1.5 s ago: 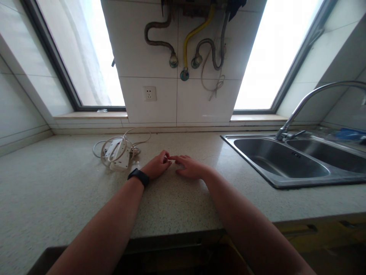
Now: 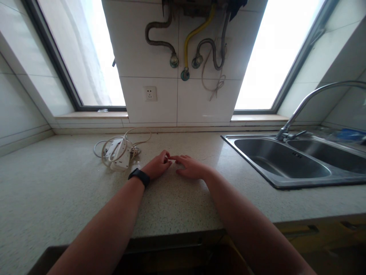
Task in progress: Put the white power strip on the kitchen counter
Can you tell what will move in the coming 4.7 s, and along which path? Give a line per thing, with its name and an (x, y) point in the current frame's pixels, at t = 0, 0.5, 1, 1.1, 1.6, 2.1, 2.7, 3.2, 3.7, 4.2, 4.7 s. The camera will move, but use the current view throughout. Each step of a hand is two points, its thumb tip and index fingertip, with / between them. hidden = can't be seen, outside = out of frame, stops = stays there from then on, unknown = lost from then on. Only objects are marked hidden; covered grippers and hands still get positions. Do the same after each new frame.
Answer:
left hand: (172, 163)/(171, 159) (172, 162)/(171, 159) (172, 163)/(171, 159) (172, 163)/(171, 159) (171, 162)/(172, 159) (175, 162)/(176, 152) (177, 160)/(183, 152) (184, 176)/(188, 159) (189, 169)/(182, 163) (186, 153)/(184, 159) (188, 156)/(183, 155)
right hand: (179, 172)/(169, 158) (178, 172)/(169, 158) (179, 172)/(169, 158) (179, 172)/(169, 157) (178, 165)/(178, 145) (176, 159)/(176, 151) (177, 157)/(173, 146) (168, 166)/(159, 158) (171, 161)/(165, 155) (171, 160)/(166, 153) (170, 157)/(166, 149)

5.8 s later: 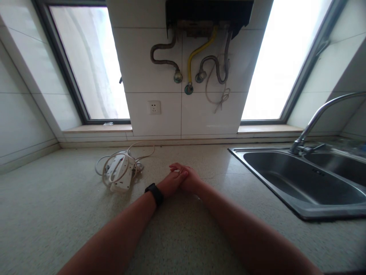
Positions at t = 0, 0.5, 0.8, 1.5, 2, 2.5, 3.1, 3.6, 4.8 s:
left hand: (187, 171)/(191, 178) (190, 180)/(179, 188) (193, 191)/(180, 187) (193, 186)/(179, 188) (193, 186)/(179, 188) (192, 185)/(179, 187) (192, 183)/(179, 186) (192, 186)/(179, 187) (192, 188)/(182, 190)
right hand: (175, 181)/(170, 167) (171, 184)/(164, 170) (172, 185)/(164, 174) (173, 186)/(165, 175) (172, 186)/(164, 175) (172, 185)/(166, 172) (173, 184)/(166, 173) (174, 185)/(166, 174) (177, 184)/(169, 176)

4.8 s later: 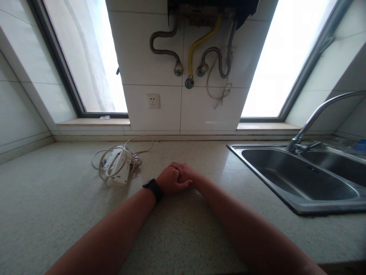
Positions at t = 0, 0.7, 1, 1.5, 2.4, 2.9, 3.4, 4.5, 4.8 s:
left hand: (191, 183)/(180, 184) (191, 182)/(178, 184) (191, 182)/(178, 185) (191, 182)/(177, 185) (187, 172)/(181, 183) stops

